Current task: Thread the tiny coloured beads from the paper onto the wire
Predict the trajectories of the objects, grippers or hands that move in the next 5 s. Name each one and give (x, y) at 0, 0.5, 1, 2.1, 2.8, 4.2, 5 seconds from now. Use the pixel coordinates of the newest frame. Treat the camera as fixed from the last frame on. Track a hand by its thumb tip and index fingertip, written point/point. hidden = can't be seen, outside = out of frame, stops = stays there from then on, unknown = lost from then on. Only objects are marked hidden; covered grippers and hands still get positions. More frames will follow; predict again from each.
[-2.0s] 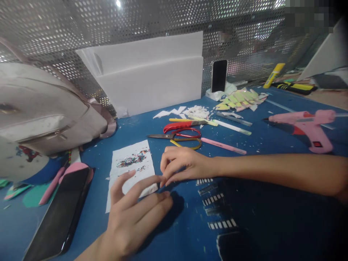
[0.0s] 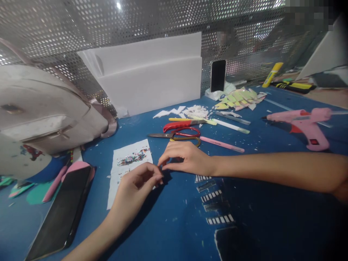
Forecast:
left hand: (161, 175)/(160, 180) (149, 170)/(149, 173) (154, 172)/(152, 175) (153, 172)/(148, 168) (149, 169)/(143, 167) (158, 180)/(156, 179) (154, 173)/(149, 170)
right hand: (164, 169)/(160, 168) (164, 160)/(166, 161) (167, 157)/(170, 159) (168, 160)/(171, 161) (169, 162)/(173, 165) (166, 163)/(165, 166) (166, 166)/(164, 169)

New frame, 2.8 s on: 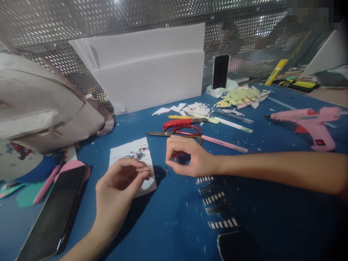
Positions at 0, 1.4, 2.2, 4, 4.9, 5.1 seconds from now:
thin wire strung with beads: (167, 171) (163, 170) (161, 170) (163, 164) stops
left hand: (148, 170)/(142, 168) (158, 181)/(155, 181) (154, 174)/(148, 171) (140, 148)/(143, 150) (155, 168)/(156, 164) (153, 168)/(153, 167)
right hand: (169, 163)/(174, 166) (166, 164)/(165, 167) (166, 167)/(164, 170) (164, 162)/(165, 163) (167, 160)/(169, 161) (168, 159)/(170, 162)

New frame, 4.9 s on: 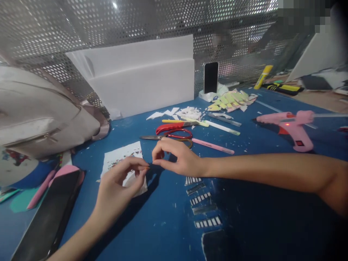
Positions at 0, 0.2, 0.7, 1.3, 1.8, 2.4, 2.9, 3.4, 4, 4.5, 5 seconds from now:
thin wire strung with beads: (153, 165) (152, 165) (153, 163) (154, 162) (154, 162) (154, 162) (152, 167) (150, 175) (153, 159) (159, 152) (149, 174)
tiny orange bead: (148, 167) (145, 169) (144, 166) (143, 167) (143, 166) (143, 166) (145, 167) (150, 175) hidden hidden hidden
left hand: (144, 170)/(146, 167) (143, 171)/(143, 169) (141, 170)/(142, 169) (141, 169)/(141, 167) (140, 169)/(140, 167) (139, 169)/(139, 168) (142, 171)/(146, 170) (147, 175)/(142, 182) (149, 188)/(149, 195) (157, 203)/(156, 210) (151, 187)/(151, 193)
right hand: (155, 162)/(157, 163) (156, 162)/(157, 164) (155, 161)/(158, 162) (157, 159)/(160, 160) (157, 159)/(160, 161) (156, 160)/(160, 162) (155, 166)/(158, 168) (153, 175)/(154, 174) (154, 155)/(154, 157) (160, 140)/(160, 143) (152, 169)/(143, 166)

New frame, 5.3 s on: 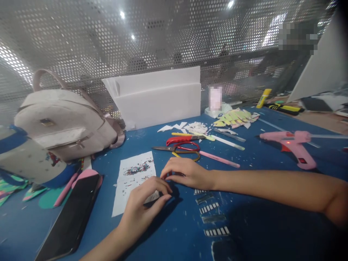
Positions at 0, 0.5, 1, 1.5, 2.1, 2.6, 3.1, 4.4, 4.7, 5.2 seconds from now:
thin wire strung with beads: (165, 181) (168, 171) (170, 169) (170, 169) (170, 169) (171, 169) (173, 168) (176, 168) stops
left hand: (168, 194)/(169, 199) (146, 170)/(145, 165) (147, 171)/(148, 174) (147, 175)/(148, 177) (144, 172)/(145, 175) (151, 173)/(150, 172) (156, 181)/(155, 178) (155, 180)/(156, 181) (157, 181)/(156, 180) (157, 180)/(156, 178)
right hand: (167, 179)/(163, 179) (169, 168)/(168, 170) (170, 164)/(170, 166) (170, 164)/(170, 166) (170, 164)/(169, 166) (170, 164)/(170, 165) (171, 163)/(171, 164) (173, 161)/(173, 162) stops

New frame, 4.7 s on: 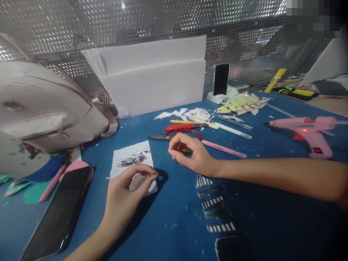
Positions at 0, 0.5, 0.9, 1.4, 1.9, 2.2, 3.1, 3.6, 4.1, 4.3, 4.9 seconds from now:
thin wire strung with beads: (176, 162) (177, 162) (176, 162) (177, 162) (176, 162) (173, 161) (162, 174) (170, 155) (172, 161) (164, 175) (165, 161)
tiny dark bead: (158, 175) (157, 174) (156, 174) (157, 174) (155, 173) (151, 169) (159, 176) hidden hidden hidden hidden
left hand: (154, 175)/(153, 174) (154, 174)/(153, 171) (153, 174)/(152, 170) (153, 175)/(152, 171) (152, 173)/(151, 171) (148, 172)/(148, 170) (153, 176)/(150, 169) (167, 194)/(163, 191) (165, 203)/(176, 206) (160, 185)/(161, 187) (142, 166)/(142, 167)
right hand: (172, 153)/(172, 154) (172, 153)/(172, 153) (172, 153)/(173, 153) (172, 152)/(172, 153) (172, 153)/(173, 154) (170, 154)/(171, 155) (166, 172)/(162, 170) (170, 150)/(170, 150) (173, 150)/(167, 153) (166, 170)/(163, 171) (166, 160)/(166, 161)

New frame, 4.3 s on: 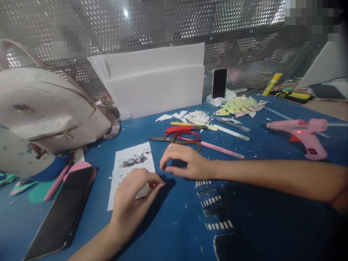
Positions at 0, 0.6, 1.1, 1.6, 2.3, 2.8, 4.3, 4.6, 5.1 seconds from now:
thin wire strung with beads: (165, 174) (165, 161) (166, 161) (166, 161) (164, 169) (165, 169) (168, 159) (172, 175) (163, 173)
left hand: (161, 184)/(162, 185) (144, 166)/(143, 167) (144, 166)/(144, 168) (144, 165)/(142, 166) (153, 174)/(153, 170) (153, 173)/(151, 167) (162, 184)/(163, 172) (171, 215)/(193, 213) (158, 179)/(160, 181)
right hand: (167, 169)/(164, 171) (167, 160)/(166, 161) (167, 159)/(166, 161) (167, 159)/(167, 161) (169, 167)/(169, 169) (169, 168)/(170, 170) (171, 155)/(170, 155) (171, 149)/(170, 150) (165, 173)/(163, 171)

